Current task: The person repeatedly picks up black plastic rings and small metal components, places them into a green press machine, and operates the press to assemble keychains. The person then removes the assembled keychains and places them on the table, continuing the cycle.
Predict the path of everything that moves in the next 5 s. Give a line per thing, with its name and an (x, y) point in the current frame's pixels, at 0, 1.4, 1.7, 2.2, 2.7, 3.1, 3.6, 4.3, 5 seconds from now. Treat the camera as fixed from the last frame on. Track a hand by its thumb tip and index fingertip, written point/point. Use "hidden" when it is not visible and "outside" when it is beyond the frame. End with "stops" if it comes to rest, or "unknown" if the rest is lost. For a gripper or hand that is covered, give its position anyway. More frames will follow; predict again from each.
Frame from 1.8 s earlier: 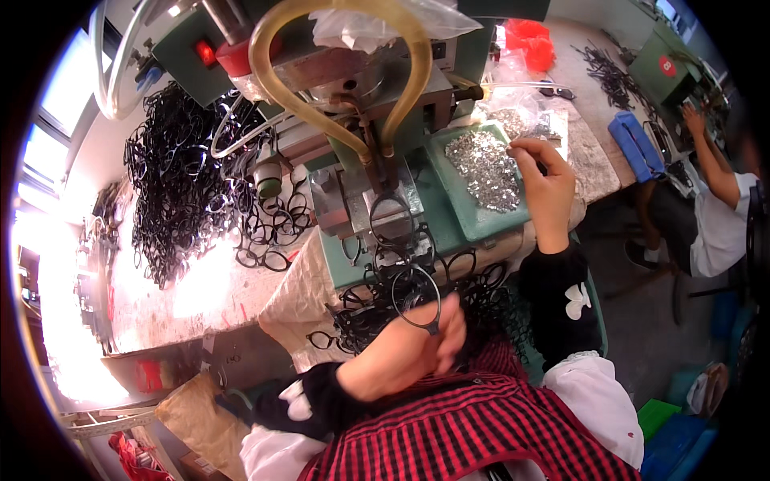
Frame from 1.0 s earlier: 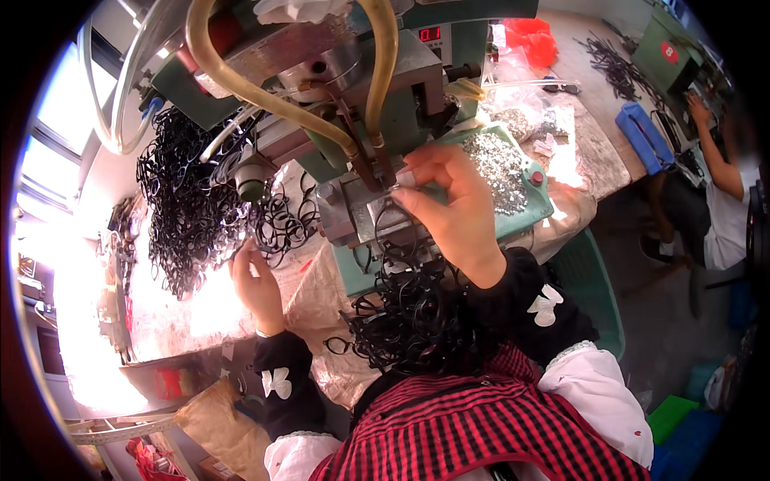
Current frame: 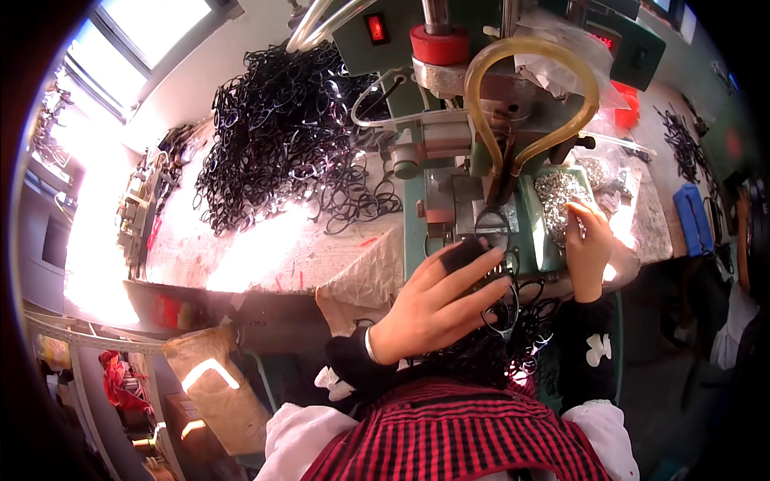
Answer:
black plastic eyeglass frame: hidden (334, 227) (323, 189) (493, 271) (496, 271) (496, 271) (496, 271) hidden hidden
black plastic eyeglass frame: hidden hidden hidden hidden hidden hidden (281, 167) (388, 208) (497, 258)
left hand: (482, 313)/(498, 283) (328, 204)/(342, 198) (324, 168)/(386, 177) (501, 240)/(518, 295) (318, 240)/(333, 244) (321, 177)/(311, 188) (277, 146)/(285, 156) (356, 148)/(359, 175) (518, 321)/(502, 306)
right hand: (573, 218)/(574, 209) (505, 205)/(520, 171) (497, 211)/(508, 166) (562, 218)/(566, 213) (572, 221)/(576, 220) (568, 207)/(570, 205) (567, 229)/(567, 219) (494, 203)/(511, 161) (570, 217)/(575, 215)

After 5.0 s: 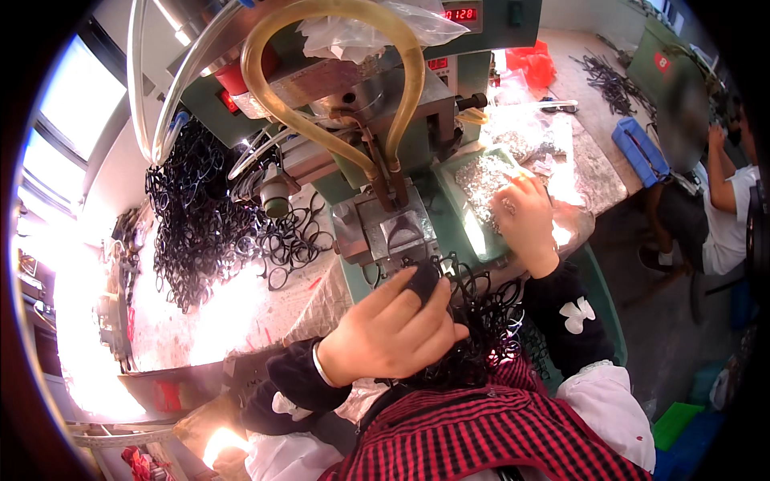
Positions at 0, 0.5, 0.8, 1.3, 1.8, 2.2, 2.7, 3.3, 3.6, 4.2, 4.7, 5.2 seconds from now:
black plastic eyeglass frame: hidden hidden hidden hidden (283, 251) (248, 250) (415, 284) (418, 283) (418, 283) (418, 283) hidden hidden
black plastic eyeglass frame: hidden hidden hidden hidden hidden hidden hidden hidden hidden (276, 259) (332, 294) (419, 286)
left hand: (459, 324)/(433, 315) (465, 325)/(438, 313) (282, 330)/(265, 323) (273, 221)/(268, 222) (278, 253)/(281, 246) (260, 253)/(263, 230) (410, 293)/(428, 287) (264, 244)/(250, 223) (275, 241)/(266, 219) (267, 261)/(271, 255) (349, 276)/(355, 265) (426, 302)/(435, 284)
right hand: (497, 197)/(502, 193) (524, 183)/(522, 180) (491, 194)/(491, 184) (520, 221)/(521, 213) (417, 215)/(424, 184) (406, 227)/(409, 182) (487, 205)/(489, 198) (489, 192)/(485, 186) (522, 213)/(519, 205) (417, 213)/(426, 173) (433, 227)/(426, 184) (491, 201)/(495, 195)

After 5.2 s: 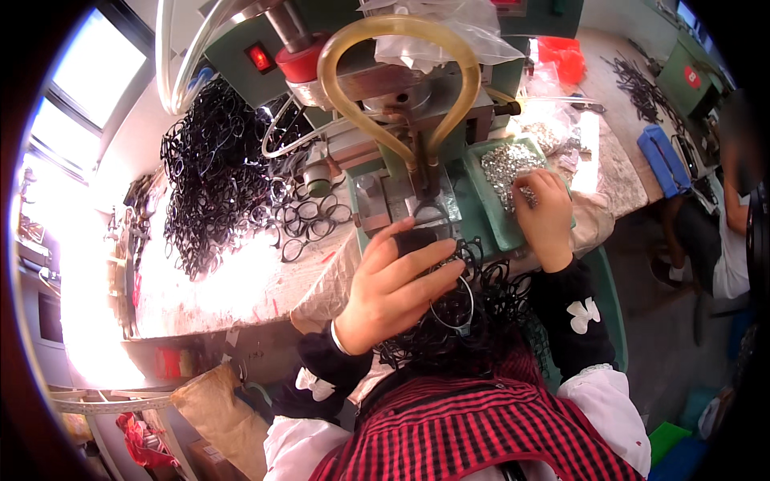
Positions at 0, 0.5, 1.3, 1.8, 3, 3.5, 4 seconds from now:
black plastic eyeglass frame: hidden hidden (288, 238) (289, 217) (439, 266) (439, 266) hidden
black plastic eyeglass frame: hidden hidden hidden hidden hidden (290, 223) (264, 221)
left hand: (446, 286)/(458, 267) (269, 221)/(254, 215) (273, 219)/(285, 223) (302, 217)/(302, 200) (320, 183)/(316, 184) (286, 205)/(285, 211) (264, 226)/(262, 200)
right hand: (518, 191)/(522, 186) (516, 187)/(515, 180) (450, 190)/(461, 147) (440, 209)/(451, 148) (507, 172)/(508, 164) (511, 216)/(514, 206) (429, 195)/(440, 152)

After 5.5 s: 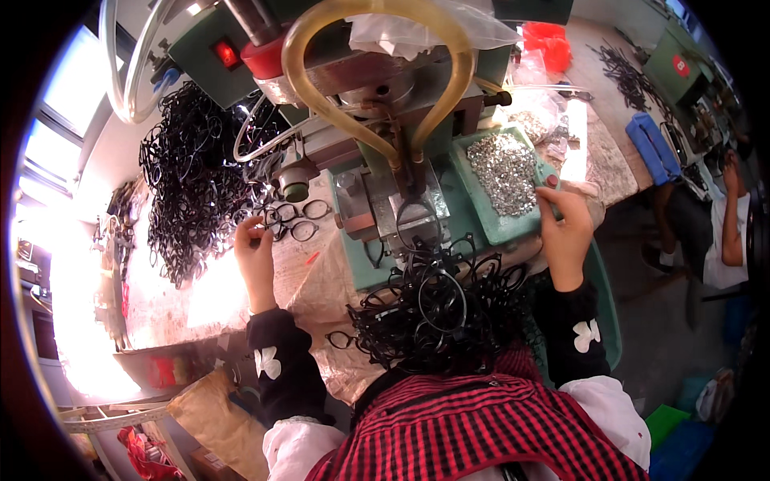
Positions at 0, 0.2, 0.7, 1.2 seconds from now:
black plastic eyeglass frame: hidden hidden (263, 243) (405, 244)
left hand: (275, 237)/(267, 221) (304, 238)/(300, 225) (243, 228)/(249, 222) (392, 293)/(406, 277)
right hand: (545, 200)/(545, 192) (552, 210)/(555, 202) (435, 183)/(448, 152) (462, 193)/(457, 162)

